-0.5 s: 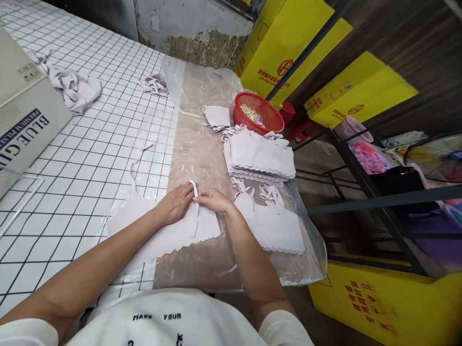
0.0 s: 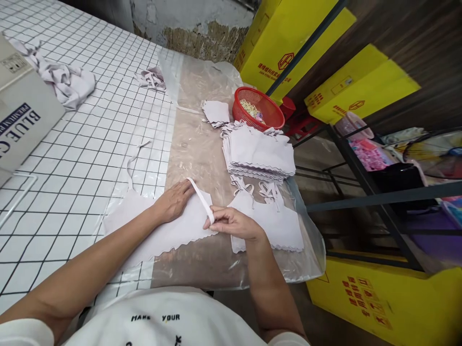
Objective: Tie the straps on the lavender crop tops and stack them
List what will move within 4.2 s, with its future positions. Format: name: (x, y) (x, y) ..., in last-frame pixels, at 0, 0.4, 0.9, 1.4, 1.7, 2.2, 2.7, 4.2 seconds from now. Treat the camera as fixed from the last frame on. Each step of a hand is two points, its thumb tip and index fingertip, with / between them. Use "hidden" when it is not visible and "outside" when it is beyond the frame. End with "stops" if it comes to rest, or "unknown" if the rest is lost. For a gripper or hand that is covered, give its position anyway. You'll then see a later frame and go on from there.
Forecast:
lavender crop top: (165, 232) (169, 227) (167, 227) (167, 229) (167, 226) (167, 225) (168, 224) (174, 226)
left hand: (188, 197)/(199, 189) (184, 204)/(181, 199) (183, 198)/(183, 202) (180, 201)/(182, 203) (175, 189)/(180, 197) (180, 197)/(179, 195) (179, 201)/(181, 195) (185, 204)/(184, 206)
right hand: (208, 225)/(205, 228) (193, 188)/(191, 186) (185, 197)/(185, 196) (187, 195)/(189, 198) (188, 193)/(190, 196) (190, 188)/(190, 191) (190, 189)/(192, 193) (193, 188)/(196, 195)

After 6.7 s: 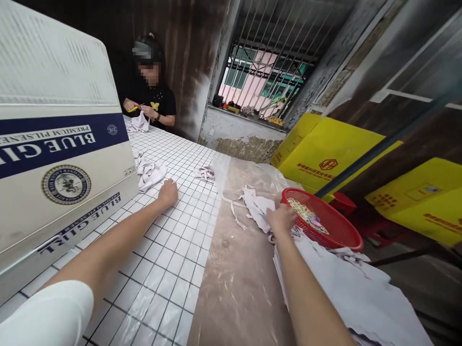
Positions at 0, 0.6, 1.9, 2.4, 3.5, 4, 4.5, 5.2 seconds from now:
lavender crop top: (206, 173) (206, 173) hidden (160, 333) outside hidden outside outside
left hand: (177, 192)/(177, 188) (183, 185)/(181, 178) unknown
right hand: (265, 205)/(269, 200) (212, 211)/(214, 209) outside/(243, 338) outside/(181, 340) outside outside outside outside

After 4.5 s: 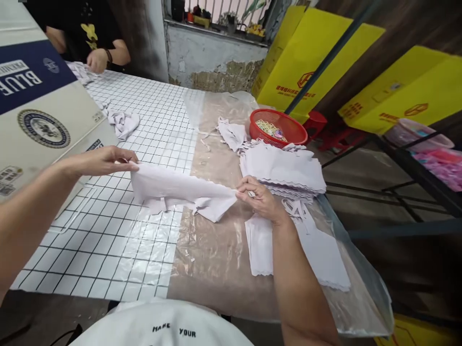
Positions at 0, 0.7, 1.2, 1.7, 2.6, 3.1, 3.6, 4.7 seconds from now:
lavender crop top: (184, 192) (169, 197) (169, 198) (167, 225) (166, 229) (159, 235) (164, 235) (159, 227)
right hand: (235, 193)/(237, 199) (196, 238)/(196, 245) (202, 215)/(204, 221) (208, 231)/(216, 238) (212, 241)/(219, 251) (203, 195)/(209, 203) (203, 190)/(208, 197) (161, 226)/(153, 218)

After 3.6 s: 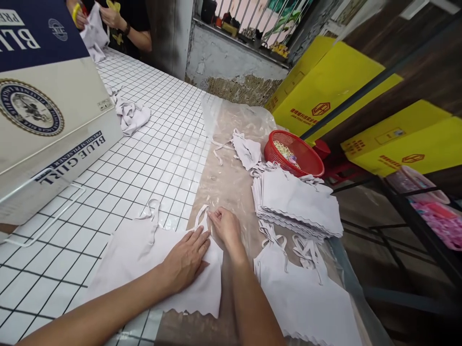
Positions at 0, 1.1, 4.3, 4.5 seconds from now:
lavender crop top: (159, 266) (160, 264) (164, 308) outside
left hand: (206, 260)/(212, 245) (146, 206)/(144, 204) unknown
right hand: (209, 210)/(214, 220) (155, 250)/(148, 240) (240, 313)/(244, 328) outside

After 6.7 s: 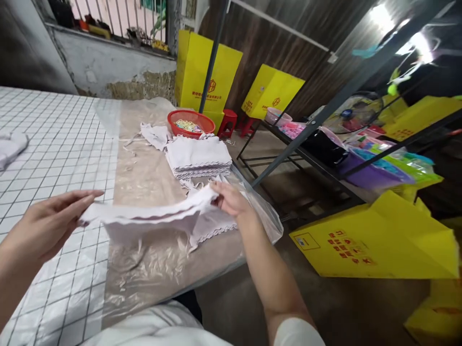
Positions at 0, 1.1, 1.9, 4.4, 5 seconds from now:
lavender crop top: (152, 217) (215, 154) (219, 209) hidden hidden
bunch of lavender crop tops: (11, 147) hidden hidden outside (23, 142)
left hand: (113, 188)/(108, 185) (202, 151)/(199, 151) (202, 224)/(195, 226) (9, 139)/outside (35, 153)/(21, 146)
right hand: (205, 184)/(211, 188) (246, 154)/(249, 156) (251, 204)/(253, 207) (113, 187)/(114, 188) (35, 151)/(42, 139)

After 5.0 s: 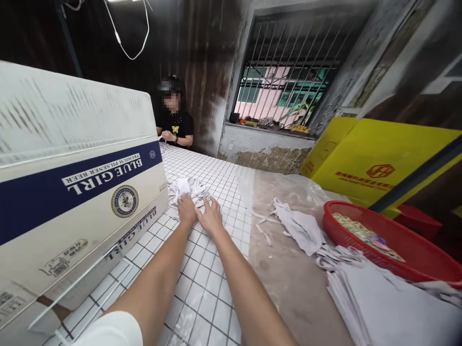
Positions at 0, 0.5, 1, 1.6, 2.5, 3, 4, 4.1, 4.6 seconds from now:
bunch of lavender crop tops: (191, 194) (185, 187) (194, 209) outside outside outside hidden hidden hidden
lavender crop top: hidden hidden hidden (193, 227) (210, 240) (183, 262) hidden hidden hidden
right hand: (195, 208)/(202, 198) (181, 194)/(188, 189) (207, 226)/(212, 227) outside outside outside outside unknown

